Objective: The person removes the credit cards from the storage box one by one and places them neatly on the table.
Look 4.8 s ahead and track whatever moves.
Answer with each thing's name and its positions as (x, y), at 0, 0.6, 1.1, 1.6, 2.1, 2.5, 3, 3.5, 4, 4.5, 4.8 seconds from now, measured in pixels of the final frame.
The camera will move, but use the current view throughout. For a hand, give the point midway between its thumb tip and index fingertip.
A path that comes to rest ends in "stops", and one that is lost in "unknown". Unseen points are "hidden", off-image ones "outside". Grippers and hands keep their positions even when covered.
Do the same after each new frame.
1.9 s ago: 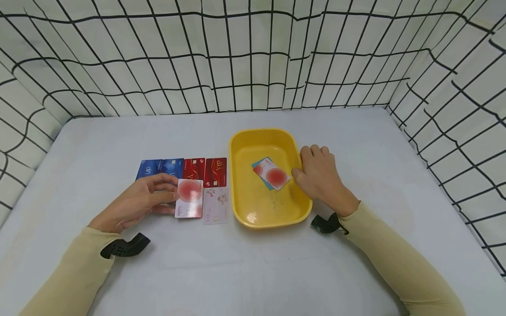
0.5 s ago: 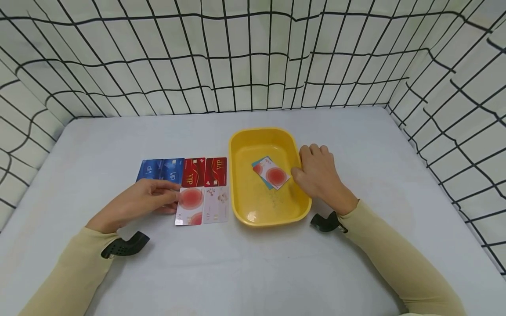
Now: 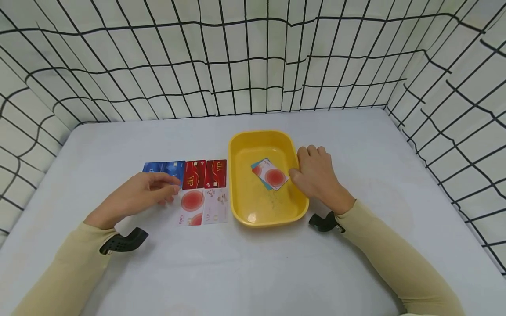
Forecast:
left hand: (172, 187) (185, 167) (202, 158) (228, 150) (252, 147) (263, 149) (271, 157) (272, 166) (272, 174) stops

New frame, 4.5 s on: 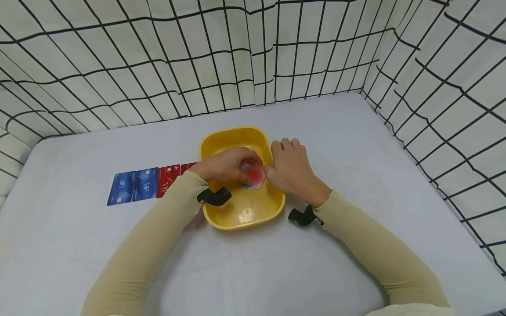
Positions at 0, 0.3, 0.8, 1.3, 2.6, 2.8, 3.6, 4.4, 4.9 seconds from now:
pink card with red circles: (251, 176) (252, 176) (250, 177) (245, 180) (242, 184) (242, 183) (237, 176) (227, 171) (219, 171)
left hand: (248, 174) (249, 176) (245, 175) (241, 174) (230, 170) (229, 168) (224, 166) (211, 162) (202, 162)

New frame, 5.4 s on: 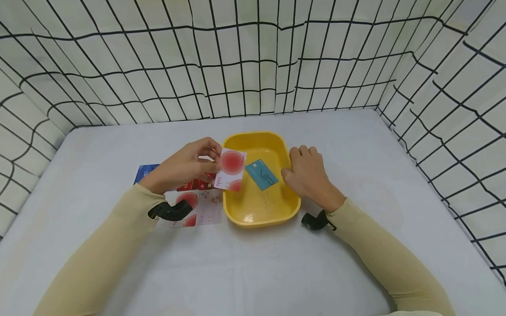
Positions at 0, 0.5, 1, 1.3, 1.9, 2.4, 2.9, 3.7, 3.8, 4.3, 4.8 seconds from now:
pink card with red circles: (230, 169) (216, 171) (203, 176) (195, 178) (178, 186) (165, 193) (160, 200) (159, 208) (158, 208) (166, 210) (166, 210)
left hand: (213, 161) (199, 162) (186, 169) (179, 171) (163, 181) (152, 188) (147, 194) (146, 201) (146, 201) (144, 200) (145, 194)

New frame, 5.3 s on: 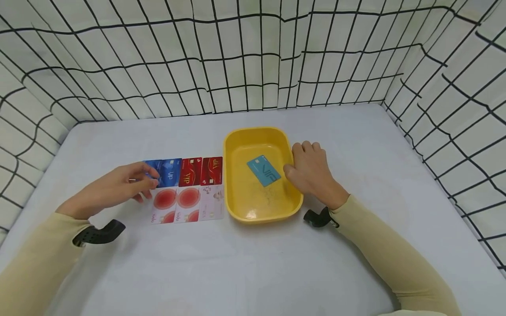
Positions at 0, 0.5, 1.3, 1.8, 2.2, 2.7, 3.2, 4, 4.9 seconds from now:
left hand: (152, 182) (161, 171) (188, 156) (207, 147) (224, 142) (243, 143) (262, 149) (266, 162) (264, 168)

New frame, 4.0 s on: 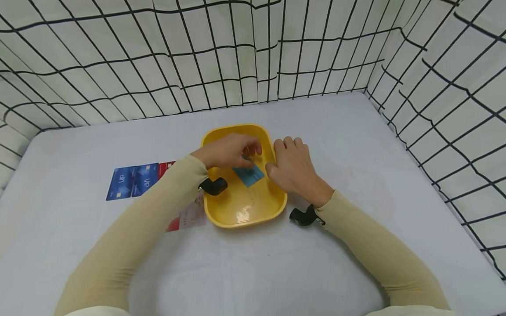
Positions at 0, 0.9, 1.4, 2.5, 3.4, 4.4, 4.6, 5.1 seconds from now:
teal VIP card: (247, 173) (252, 173) (252, 173) (241, 176) (238, 176) (236, 169) (233, 169) (218, 169)
left hand: (247, 161) (246, 168) (243, 173) (236, 169) (231, 163) (224, 160) (221, 160) (201, 160)

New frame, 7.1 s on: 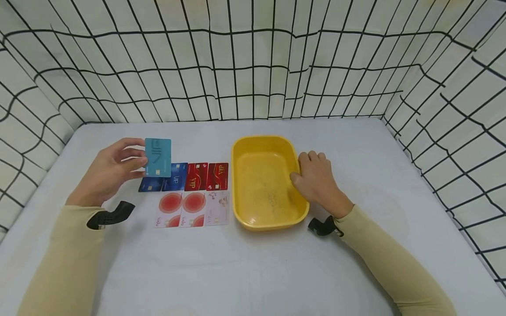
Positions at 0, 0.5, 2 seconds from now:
teal VIP card: (158, 158) (142, 163) (130, 175)
left hand: (142, 152) (126, 156) (110, 172)

